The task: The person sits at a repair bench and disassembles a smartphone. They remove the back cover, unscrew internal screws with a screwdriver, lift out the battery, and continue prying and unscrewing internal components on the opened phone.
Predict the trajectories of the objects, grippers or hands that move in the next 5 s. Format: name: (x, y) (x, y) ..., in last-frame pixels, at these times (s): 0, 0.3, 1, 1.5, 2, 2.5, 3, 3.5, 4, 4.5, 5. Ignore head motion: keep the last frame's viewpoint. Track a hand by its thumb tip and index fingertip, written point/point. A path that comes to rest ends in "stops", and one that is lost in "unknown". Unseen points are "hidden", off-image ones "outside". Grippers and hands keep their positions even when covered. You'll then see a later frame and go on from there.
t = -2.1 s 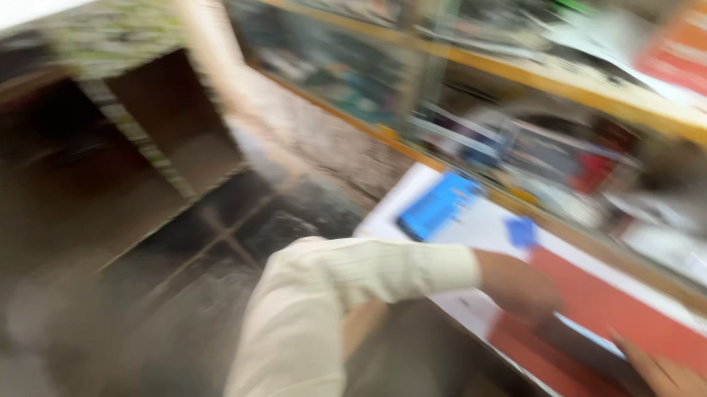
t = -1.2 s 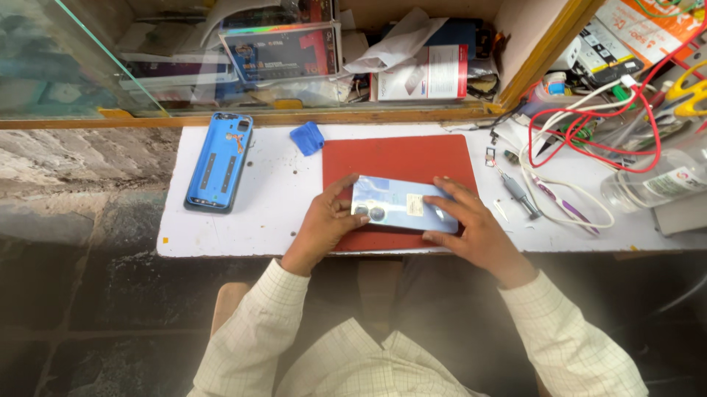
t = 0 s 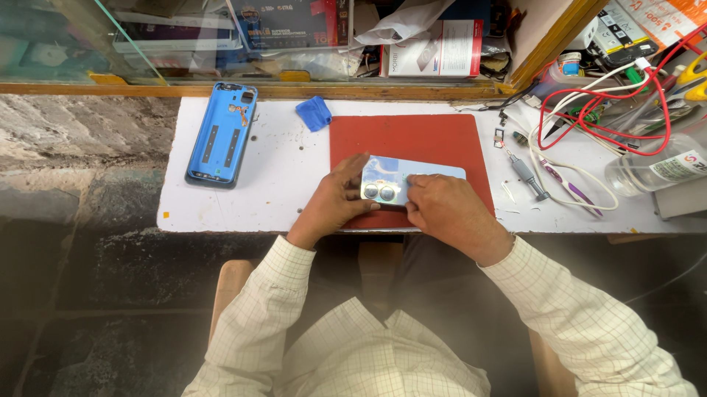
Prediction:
thin small pry blade: (508, 191) (508, 191) (510, 187) (518, 221) (468, 221) (419, 208) (424, 207) (436, 207) hidden hidden hidden
left hand: (375, 207)/(369, 155) (375, 207)/(370, 153) (376, 211)/(370, 149) (382, 206)/(369, 152) (385, 205)/(370, 152) (387, 209)/(372, 154) (388, 210)/(373, 157) (391, 214)/(374, 159) (424, 211)/(421, 190) (406, 203)/(412, 184) (410, 202)/(413, 186)
right hand: (410, 205)/(417, 201) (425, 198)/(424, 198) (511, 197)/(517, 183) (522, 232)/(522, 218) (479, 220)/(486, 212) (427, 212)/(430, 204) (424, 213)/(426, 205) (439, 212)/(438, 205) (434, 215)/(439, 206) (434, 217)/(439, 208) (451, 214)/(454, 206)

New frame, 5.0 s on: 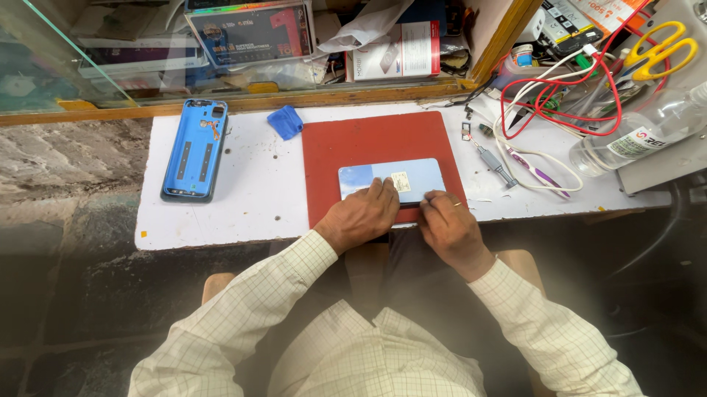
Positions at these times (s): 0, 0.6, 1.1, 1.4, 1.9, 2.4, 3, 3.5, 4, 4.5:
thin small pry blade: hidden (432, 200) (443, 192) (444, 195) (447, 195) (445, 198) (451, 191) (448, 189) (458, 176) (455, 168)
left hand: (383, 202)/(385, 187) (422, 205)/(419, 170) (424, 193)/(411, 167) (423, 196)/(412, 169) (417, 192)/(413, 169) (436, 201)/(425, 172) (426, 190)/(426, 170) (426, 188)/(422, 174) (422, 190)/(419, 181) (421, 190)/(418, 178)
right hand: (422, 211)/(424, 203) (433, 207)/(434, 202) (450, 200)/(449, 193) (445, 205)/(447, 194) (451, 200)/(452, 197) (449, 201)/(450, 198) (455, 200)/(454, 193) (452, 191)/(452, 188) (463, 179)/(463, 173) (456, 170)/(459, 165)

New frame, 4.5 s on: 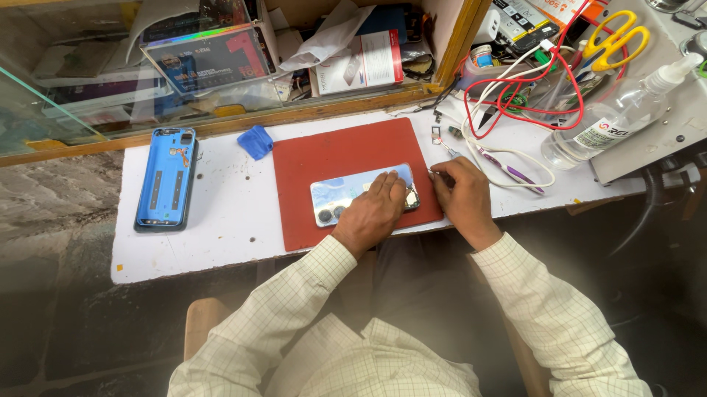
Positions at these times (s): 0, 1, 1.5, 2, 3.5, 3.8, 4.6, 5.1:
light blue back cover with grey inside: (365, 194) (369, 196) (370, 198) (372, 202) (368, 184) (367, 185) (364, 180) (361, 176)
left hand: (398, 196)/(394, 184) (393, 208)/(375, 171) (396, 206)/(374, 170) (396, 213)/(376, 171) (347, 192)/(325, 170) (357, 220)/(333, 182) (350, 204)/(328, 190) (350, 203)/(324, 209)
right hand: (431, 173)/(433, 168) (404, 182)/(407, 179) (408, 190)/(413, 188) (409, 200)/(417, 181) (391, 172)/(388, 153) (392, 167)/(389, 157) (391, 166)/(385, 164) (400, 147)/(412, 132)

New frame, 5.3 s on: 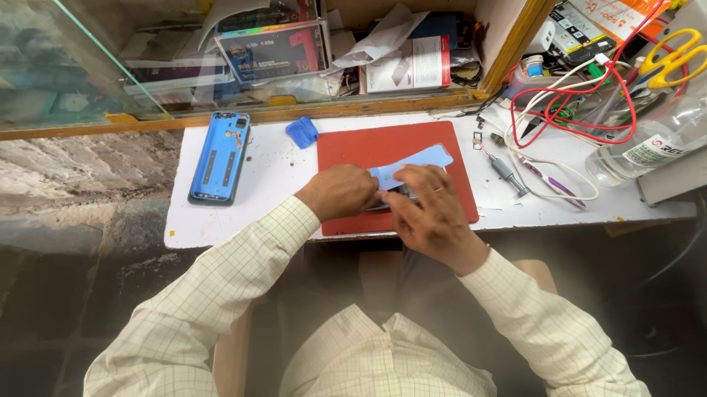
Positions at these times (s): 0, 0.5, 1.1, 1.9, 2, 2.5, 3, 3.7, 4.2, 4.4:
light blue back cover with grey inside: (402, 171) (403, 181) (398, 173) (419, 112) (426, 115) (434, 141) (372, 179) (263, 167) (269, 171) (271, 174)
left hand: (381, 197)/(359, 198) (351, 219)/(365, 169) (356, 219)/(358, 166) (359, 218)/(354, 158) (360, 219)/(355, 158) (359, 220)/(350, 159) (344, 207)/(343, 184) (253, 181)/(251, 168) (258, 181)/(247, 171) (263, 184)/(249, 177)
right hand: (400, 204)/(389, 195) (387, 200)/(378, 190) (367, 195)/(363, 181) (378, 140)/(371, 128) (392, 128)/(381, 115) (444, 111)/(440, 101) (385, 148)/(374, 144) (374, 200)/(365, 188) (412, 208)/(407, 159) (412, 218)/(405, 159)

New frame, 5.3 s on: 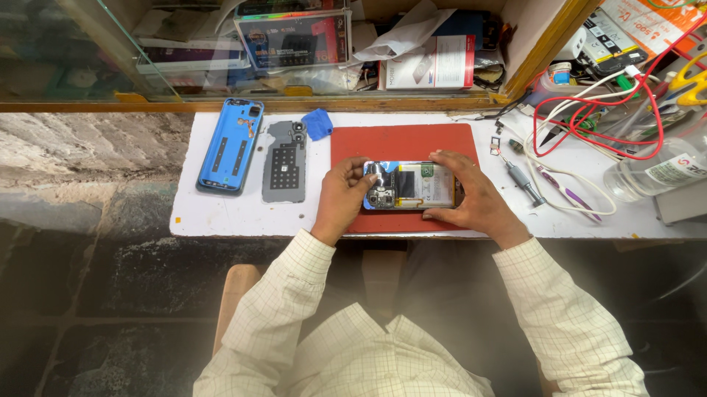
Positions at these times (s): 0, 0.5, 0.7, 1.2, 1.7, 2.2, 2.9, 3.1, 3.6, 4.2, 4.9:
grey precision screwdriver: (521, 182) (521, 182) (521, 182) (521, 182) (521, 182) (521, 182) (521, 182) (521, 182) (522, 177) (522, 173) (530, 222)
left hand: (374, 176)/(372, 160) (380, 218)/(368, 166) (374, 220)/(370, 168) (373, 218)/(368, 162) (375, 188)/(375, 168) (370, 178)/(373, 165) (371, 173)/(368, 160) (373, 176)/(365, 164) (369, 178)/(365, 166) (367, 178)/(365, 168) (375, 222)/(365, 170)
right hand: (426, 216)/(433, 156) (430, 219)/(436, 152) (442, 207)/(444, 156) (447, 205)/(442, 168) (455, 180)/(458, 156) (457, 180)/(460, 161) (457, 173)/(455, 158) (450, 175)/(453, 159) (503, 173)/(507, 165) (514, 176)/(524, 165) (544, 217)/(531, 203)

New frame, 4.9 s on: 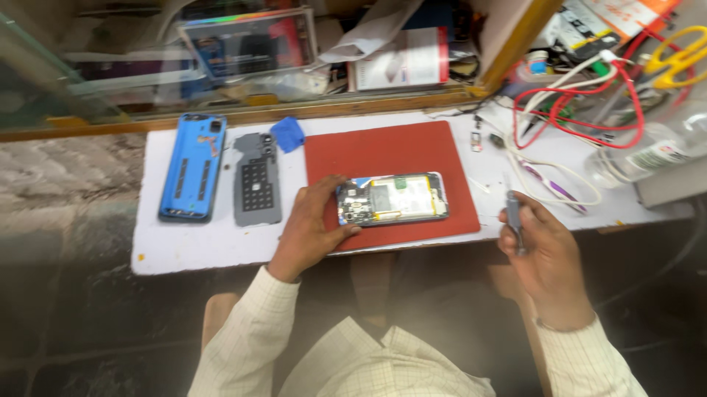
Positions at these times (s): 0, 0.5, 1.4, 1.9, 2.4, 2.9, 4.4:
light blue back cover with grey inside: (256, 179) (252, 176) (253, 182) (253, 181) (254, 179) (256, 180) (289, 191)
grey precision screwdriver: (515, 221) (509, 254) outside outside outside outside (557, 268)
left hand: (357, 232)/(341, 179) (295, 203)/(267, 185) (269, 215)/(255, 209) unknown
right hand: (527, 212)/(513, 198) (524, 249)/(504, 234) outside outside outside outside (527, 253)/(521, 244)

